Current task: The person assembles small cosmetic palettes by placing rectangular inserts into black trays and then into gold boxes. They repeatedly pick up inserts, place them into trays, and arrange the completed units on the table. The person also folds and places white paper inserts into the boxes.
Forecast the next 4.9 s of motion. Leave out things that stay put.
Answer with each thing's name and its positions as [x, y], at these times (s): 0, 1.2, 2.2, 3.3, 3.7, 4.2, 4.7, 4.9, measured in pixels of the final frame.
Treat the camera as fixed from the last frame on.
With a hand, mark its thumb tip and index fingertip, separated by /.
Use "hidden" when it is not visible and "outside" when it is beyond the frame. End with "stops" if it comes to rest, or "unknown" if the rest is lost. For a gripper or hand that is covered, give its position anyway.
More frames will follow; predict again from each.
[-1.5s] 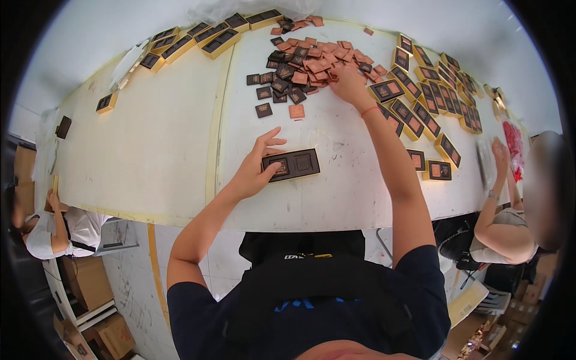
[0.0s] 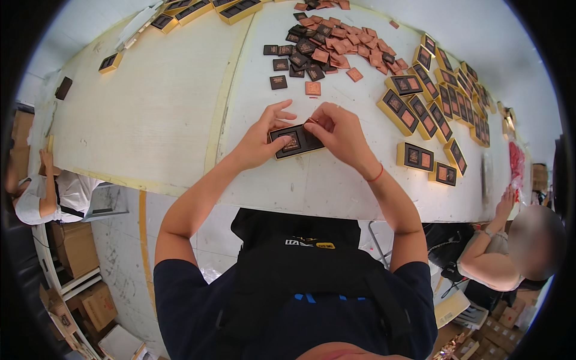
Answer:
gold box with black tray: [297, 140] [409, 105] stops
gold box with black tray: [239, 10] [229, 27] [286, 136] [286, 133] [282, 136] [363, 132] [389, 100] [393, 107]
gold box with black tray: hidden hidden hidden hidden hidden hidden [228, 39] [227, 87]
gold box with black tray: hidden hidden hidden hidden hidden [232, 1] [226, 22] [224, 59]
gold box with black tray: [193, 11] [193, 11] [193, 11] [193, 11] [193, 11] [193, 11] [184, 40] [170, 79]
copper square insert: [312, 88] [312, 88] [283, 129] [282, 133] [283, 137] [352, 134] [380, 106] [379, 100]
dark square insert: [278, 82] [278, 82] [278, 82] [310, 127] [303, 135] [371, 147] [385, 127] [390, 119]
left hand: [288, 140]/[290, 103] [225, 42]/[211, 37] [289, 152]/[286, 97] [285, 135]/[281, 95] [280, 132]/[282, 98] [236, 10]/outside [225, 42]/[211, 27] [226, 92]/[213, 64]
right hand: [309, 130]/[312, 118] [338, 103]/[344, 90] [289, 132]/[285, 123] [317, 118]/[304, 113] [313, 147]/[305, 135] [365, 160]/[370, 146] [384, 126]/[389, 114] [324, 94]/[326, 75]

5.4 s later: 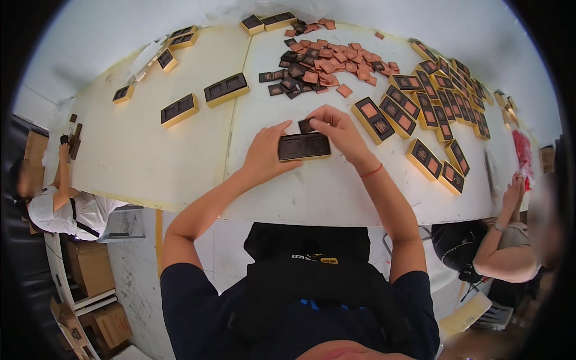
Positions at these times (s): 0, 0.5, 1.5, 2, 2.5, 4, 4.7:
gold box with black tray: [303, 147] [300, 152] [307, 153] [307, 153] [374, 119] [370, 115] [370, 115]
gold box with black tray: [226, 89] [226, 89] [226, 89] [226, 89] [237, 96] [303, 153] [308, 154]
dark square insert: [307, 126] [296, 151] [298, 155] [297, 155] [369, 116] [361, 111] [361, 111]
copper square insert: [344, 90] [344, 90] [321, 110] [317, 152] hidden [384, 119] [384, 119]
left hand: [295, 165]/[286, 121] [300, 162]/[290, 128] [294, 152]/[295, 144] [290, 148]/[290, 140] [239, 108]/[231, 90] [294, 165]/[293, 135] [293, 155]/[290, 146]
right hand: [310, 124]/[307, 120] [304, 155]/[305, 151] [323, 113]/[322, 105] [325, 172]/[320, 158] [365, 126]/[369, 113] [306, 151]/[304, 147] [297, 87]/[299, 87]

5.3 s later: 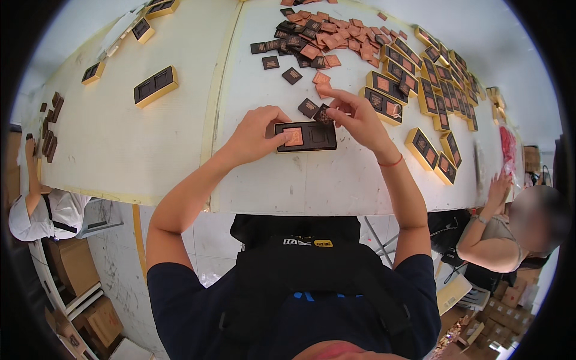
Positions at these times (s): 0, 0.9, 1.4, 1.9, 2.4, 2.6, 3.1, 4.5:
gold box with black tray: [305, 136] [303, 137] [370, 124] [390, 125] stops
gold box with black tray: [156, 86] [156, 86] [158, 83] [272, 111] [289, 125] [288, 124] [296, 124] [352, 126]
copper square insert: [292, 137] [293, 137] [363, 120] [412, 138] stops
dark square insert: [325, 114] [315, 138] [379, 129] [424, 147] stops
dark square insert: [308, 108] [308, 108] [308, 108] [307, 102] [283, 117] [280, 122] [283, 124] [345, 123]
left hand: [289, 136]/[285, 125] [289, 137]/[287, 126] [166, 88]/[149, 75] [256, 130]/[265, 98] [282, 140]/[281, 112] [283, 138]/[281, 111] [279, 142]/[282, 123] [162, 33]/[143, 27]
right hand: [328, 109]/[320, 101] [323, 145]/[314, 129] [385, 144]/[379, 132] [312, 103]/[305, 89] [293, 126]/[295, 117] [291, 127]/[297, 123] [319, 97]/[326, 92] [356, 141]/[362, 126]

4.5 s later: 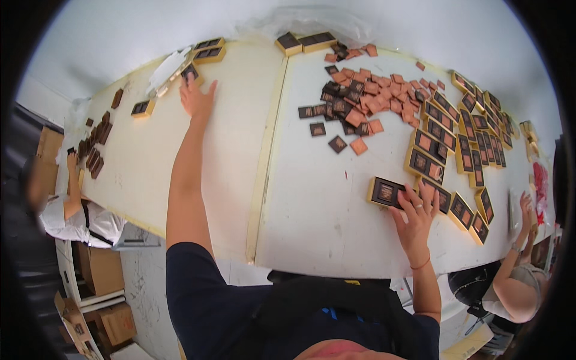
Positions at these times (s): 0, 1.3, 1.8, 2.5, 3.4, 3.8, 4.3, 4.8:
gold box with black tray: [392, 194] [407, 169] stops
gold box with black tray: [191, 76] [344, 203] [341, 201] [344, 200] [341, 197] [344, 198] [386, 170] [417, 162]
gold box with black tray: [318, 41] [318, 41] [318, 41] [318, 41] [318, 41] [318, 41] [318, 41] [302, 57]
gold box with black tray: [289, 43] [289, 43] [289, 43] [289, 43] [289, 43] [289, 43] [289, 43] [270, 53]
dark square insert: [385, 192] [406, 160] [406, 160] [406, 160] [406, 160] [406, 160] [380, 162] [412, 153]
copper square insert: [358, 146] [350, 194] [342, 193] [346, 194] [346, 196] [348, 197] hidden hidden
dark square insert: [337, 144] [337, 144] [332, 139] [319, 191] [322, 202] [328, 195] hidden hidden
left hand: [213, 82]/[193, 73] [318, 210]/[323, 200] [332, 144]/[332, 130] [312, 197]/[312, 179] [316, 202]/[319, 198] [314, 203]/[324, 187] [304, 88]/[301, 71] [289, 73]/[286, 58]
right hand: [395, 207]/[401, 193] [342, 206]/[350, 193] [331, 203]/[340, 183] [339, 209]/[346, 178] [341, 209]/[345, 179] [341, 211]/[345, 181] [375, 184]/[386, 165] [404, 120]/[408, 103]

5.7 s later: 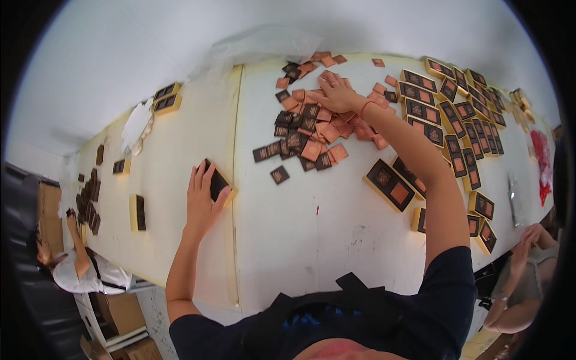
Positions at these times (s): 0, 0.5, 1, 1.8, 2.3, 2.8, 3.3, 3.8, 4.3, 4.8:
gold box with black tray: [216, 183] [261, 232] [300, 248] [312, 254] [306, 255] [310, 252] [309, 251] [310, 250] [361, 228] [400, 211]
gold box with black tray: [138, 212] [138, 212] [138, 212] [138, 212] [138, 212] [138, 212] [138, 212] [138, 212] [138, 212] [159, 199]
copper square insert: hidden hidden [326, 208] [320, 248] [320, 248] [321, 249] [320, 249] [320, 249] [367, 235] [409, 220]
dark square insert: [280, 175] [280, 175] [280, 175] [280, 175] [273, 178] [277, 232] [285, 247] [297, 254] [351, 225] [393, 206]
left hand: [227, 188]/[213, 165] [268, 249]/[270, 232] [288, 257]/[288, 228] [311, 265]/[296, 236] [275, 182]/[269, 169] [269, 231]/[273, 217] [280, 247]/[287, 241] [290, 269]/[301, 251] [192, 216]/[166, 205] [168, 213]/[153, 204]
right hand: [310, 95]/[321, 78] [313, 170]/[316, 162] [346, 189]/[339, 184] [323, 246]/[324, 237] [330, 260]/[322, 248] [330, 259]/[331, 252] [329, 259]/[328, 252] [329, 260]/[330, 252] [370, 246]/[372, 231] [337, 211]/[335, 199]

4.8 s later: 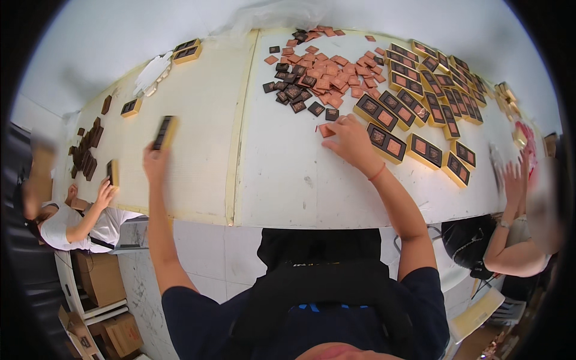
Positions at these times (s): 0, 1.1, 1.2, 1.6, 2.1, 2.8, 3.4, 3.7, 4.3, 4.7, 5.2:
gold box with black tray: [164, 135] [290, 163] [294, 162] [301, 164] [303, 164] [304, 163] [352, 136] [359, 132] stops
gold box with black tray: hidden [164, 135] [164, 135] [164, 135] [164, 135] [164, 135] [197, 128] [284, 148] [293, 150] [293, 150] [300, 150]
copper square insert: [326, 130] [286, 164] [288, 163] [294, 163] [294, 164] [294, 164] [347, 130] [348, 128] [350, 123] stops
dark square insert: [332, 114] [332, 114] [332, 114] [332, 114] [321, 159] [318, 164] [364, 142] [364, 140] stops
dark square insert: [316, 109] [316, 109] [316, 109] [316, 109] [316, 109] [316, 109] [316, 109] [310, 108] [306, 147] [303, 149] hidden
left hand: [169, 149]/[156, 143] [294, 178]/[296, 149] [294, 178]/[296, 149] [295, 180]/[295, 152] [294, 165]/[291, 156] [289, 161]/[286, 149] [197, 140]/[189, 125] [274, 162]/[279, 138] [287, 166]/[286, 137] [286, 149]/[284, 130] [333, 105]/[332, 91]
right hand: [331, 138]/[330, 127] [308, 171]/[291, 164] [309, 170]/[292, 161] [307, 142]/[301, 135] [327, 156]/[318, 147] [330, 184]/[317, 171] [360, 155]/[360, 147] [317, 114]/[317, 108] [314, 149]/[308, 141] [311, 157]/[304, 148] [306, 163]/[299, 147]

